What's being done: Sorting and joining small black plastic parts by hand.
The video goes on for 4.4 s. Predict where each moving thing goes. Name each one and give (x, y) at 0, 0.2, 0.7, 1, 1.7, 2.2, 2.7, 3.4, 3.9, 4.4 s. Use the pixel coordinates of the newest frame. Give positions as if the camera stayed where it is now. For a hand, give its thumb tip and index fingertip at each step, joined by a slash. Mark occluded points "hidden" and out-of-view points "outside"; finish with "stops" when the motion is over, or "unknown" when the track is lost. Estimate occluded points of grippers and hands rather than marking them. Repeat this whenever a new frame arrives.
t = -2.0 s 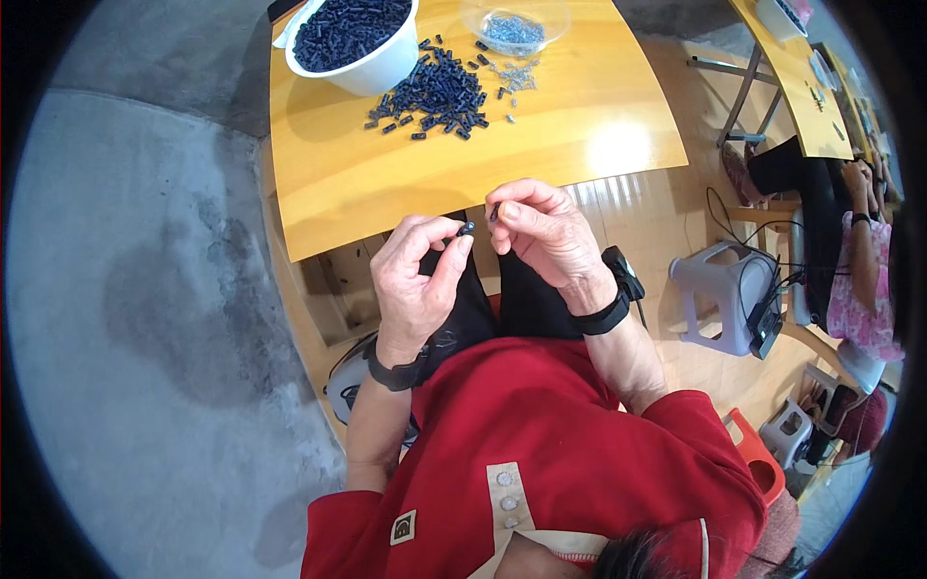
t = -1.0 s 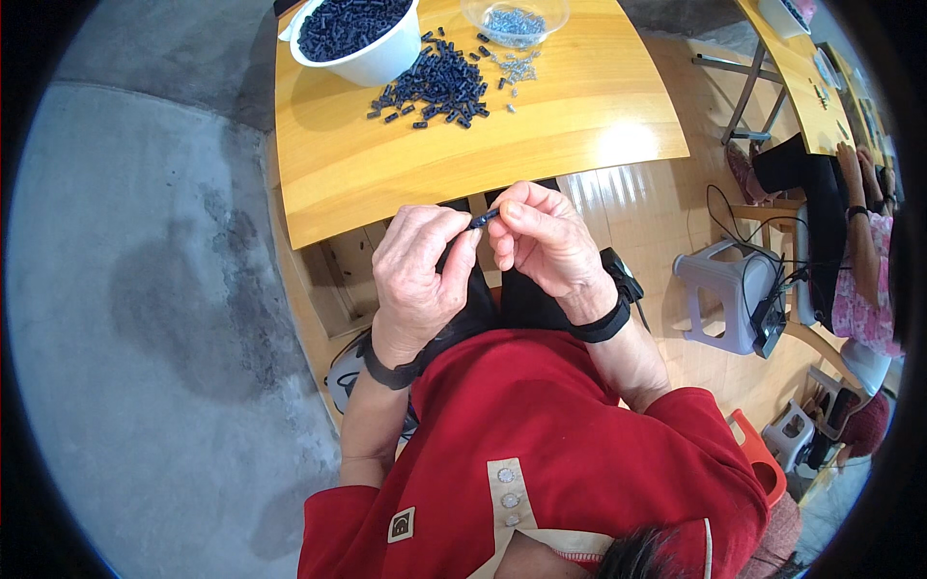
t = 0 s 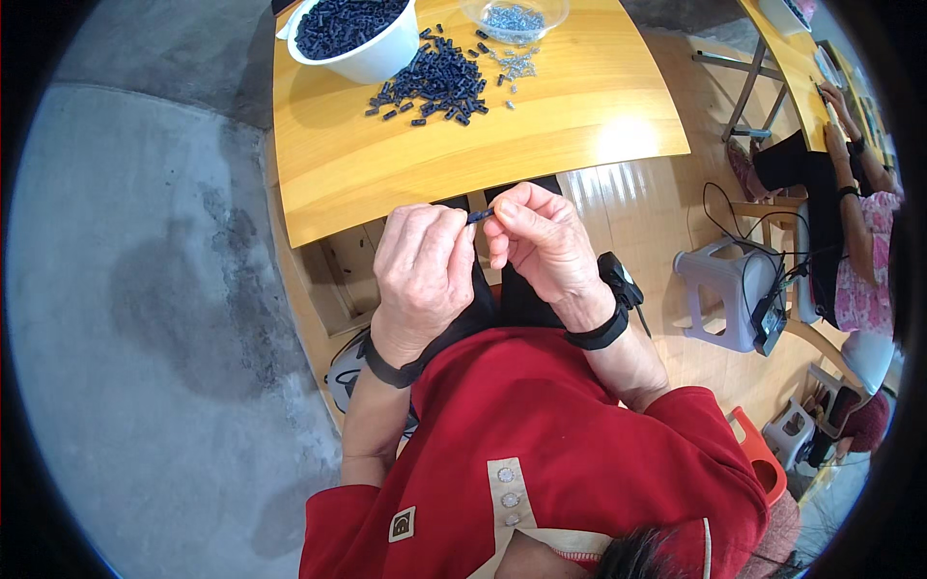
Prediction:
small black plastic sleeve: (472, 219) (472, 215) (476, 217) (479, 219) hidden hidden hidden (340, 272) hidden hidden
small black plastic sleeve: (419, 122) (419, 122) (419, 122) (419, 122) (419, 122) (419, 122) (419, 122) (417, 122) (432, 159) (477, 202)

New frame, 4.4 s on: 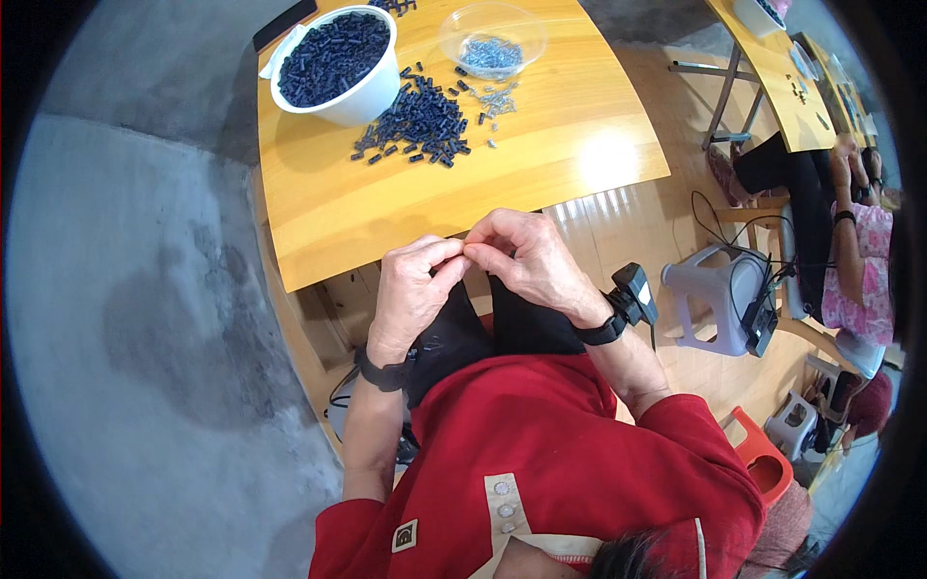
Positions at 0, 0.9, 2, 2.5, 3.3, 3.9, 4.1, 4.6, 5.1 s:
small black plastic sleeve: (463, 246) (441, 224) (520, 187) (509, 203) (473, 232) (466, 262) (472, 262) (492, 274) (485, 284)
tiny metal spring: hidden hidden hidden hidden (511, 201) (495, 240) (502, 239) (494, 238) (490, 230)
left hand: (463, 261)/(463, 247) (448, 237)/(438, 228) (518, 199)/(511, 191) (506, 221)/(502, 209) (474, 245)/(465, 233) (466, 269)/(456, 258) (468, 269)/(462, 257) (489, 283)/(485, 265) (491, 301)/(482, 275)
right hand: (473, 252)/(476, 247) (507, 122)/(511, 119) (556, 146)/(556, 138) (532, 124)/(527, 117) (522, 201)/(513, 188) (511, 237)/(497, 227) (516, 238)/(500, 224) (499, 246)/(504, 224) (492, 244)/(502, 229)

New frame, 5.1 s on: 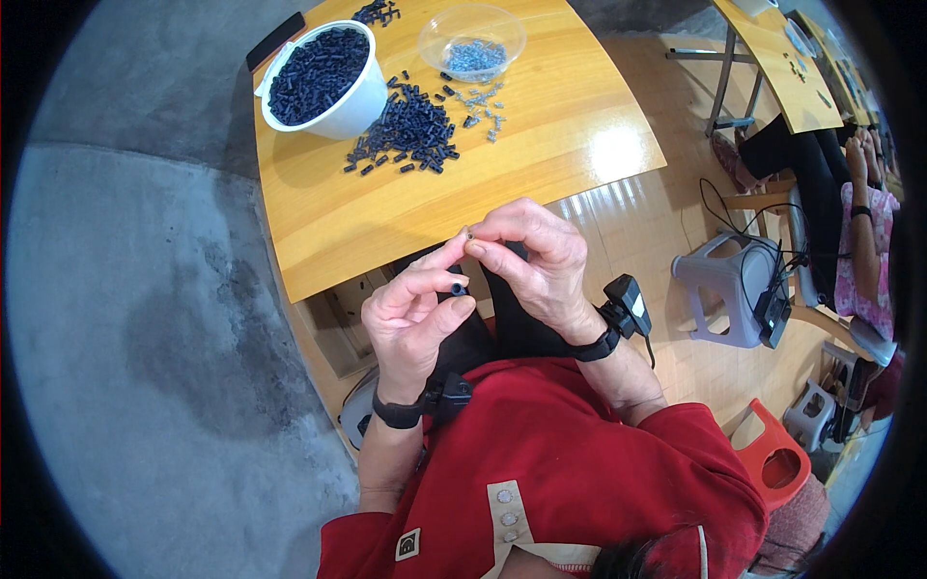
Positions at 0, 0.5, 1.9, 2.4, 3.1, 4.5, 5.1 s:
small black plastic sleeve: (458, 289) (447, 255) (423, 251) (416, 243) (426, 203) (451, 263) (456, 264)
tiny metal spring: (469, 234) (464, 251) (432, 248) (425, 244) (432, 204) hidden hidden
small black plastic plug: hidden hidden hidden hidden (460, 152) (465, 255) (462, 257)
left hand: (473, 305)/(462, 279) (451, 263)/(442, 252) (432, 262)/(427, 252) (427, 251)/(421, 243) (432, 214)/(428, 205) (453, 266)/(443, 256) (453, 266)/(452, 258)
right hand: (473, 248)/(482, 233) (475, 249)/(472, 243) (470, 182)/(472, 182) (468, 151)/(464, 143) (464, 158)/(463, 152) (477, 247)/(475, 248) (468, 250)/(470, 253)

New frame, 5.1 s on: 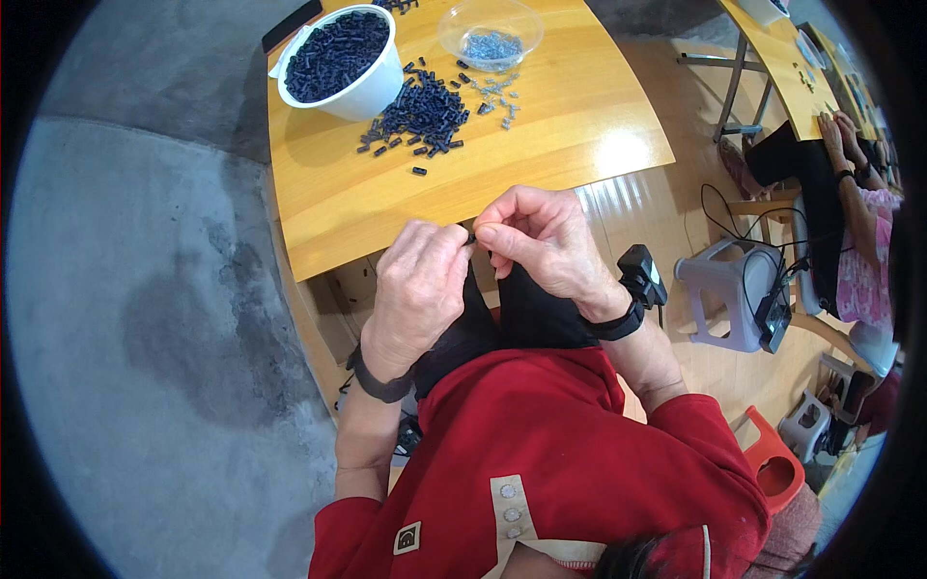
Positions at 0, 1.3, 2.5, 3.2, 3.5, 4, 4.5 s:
small black plastic sleeve: (469, 239) (462, 248) hidden (345, 197) stops
small black plastic sleeve: (419, 171) (419, 171) (419, 171) (419, 173) (440, 184) (471, 233) (463, 227)
left hand: (464, 245)/(464, 235) (457, 255)/(456, 244) (446, 291)/(437, 281) (350, 205)/(337, 203) (399, 214)/(393, 199) (466, 244)/(464, 228) (458, 238)/(456, 232)
right hand: (480, 228)/(481, 233) (485, 222)/(479, 242) (428, 283)/(441, 294) (430, 180)/(431, 171) (452, 190)/(446, 188) (482, 238)/(478, 231) (500, 180)/(500, 176)

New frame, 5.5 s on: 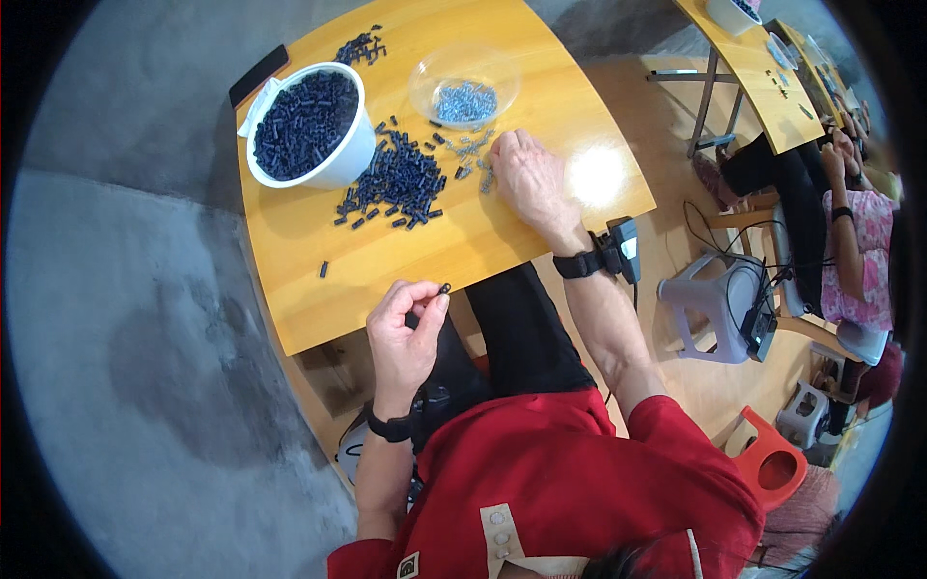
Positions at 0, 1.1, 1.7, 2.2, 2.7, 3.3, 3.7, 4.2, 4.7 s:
small black plastic sleeve: (443, 289) (457, 318) (455, 364) (408, 317) (398, 305) (380, 298) (383, 282) (407, 288) (395, 286)
tiny metal spring: hidden (468, 302) (462, 345) (418, 309) (412, 300) (396, 294) (398, 276) (403, 279) (410, 281)
left hand: (442, 298)/(438, 291) (450, 317)/(446, 309) (453, 346)/(451, 343) (415, 319)/(410, 314) (410, 310)/(405, 306) (395, 303)/(389, 297) (395, 286)/(391, 282) (417, 293)/(411, 285) (402, 291)/(399, 284)
right hand: (501, 158)/(507, 154) (479, 296)/(477, 274) (466, 335)/(479, 321) (445, 233)/(444, 223) (439, 215)/(432, 204) (405, 246)/(392, 212) (432, 246)/(411, 224) (394, 237)/(381, 221) (445, 240)/(441, 226)

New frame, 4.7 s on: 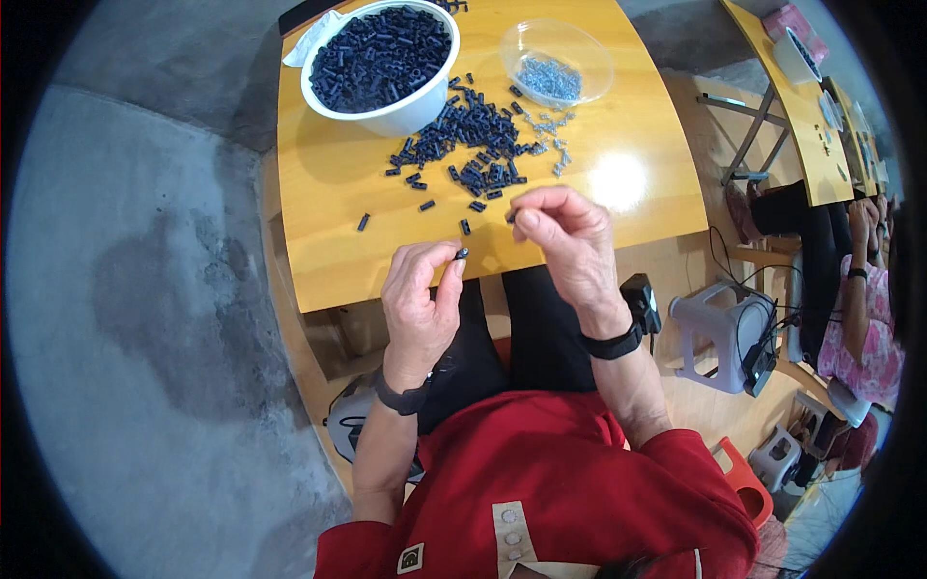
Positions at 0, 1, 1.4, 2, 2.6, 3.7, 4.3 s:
small black plastic sleeve: (461, 253) (527, 311) (527, 309) (523, 308) (529, 304) (513, 306) (515, 313)
small black plastic plug: (511, 216) (544, 305) (540, 305) (539, 305) (537, 299) hidden (522, 310)
left hand: (453, 259)/(453, 252) (511, 315)/(518, 309) (504, 313)/(520, 307) (502, 313)/(518, 307) (506, 310)/(525, 302) (506, 314)/(515, 305) (507, 318)/(512, 313)
right hand: (520, 213)/(518, 198) (565, 299)/(550, 298) (564, 296)/(551, 296) (564, 297)/(552, 296) (555, 286)/(542, 288) (533, 289)/(523, 293) (536, 295)/(522, 307)

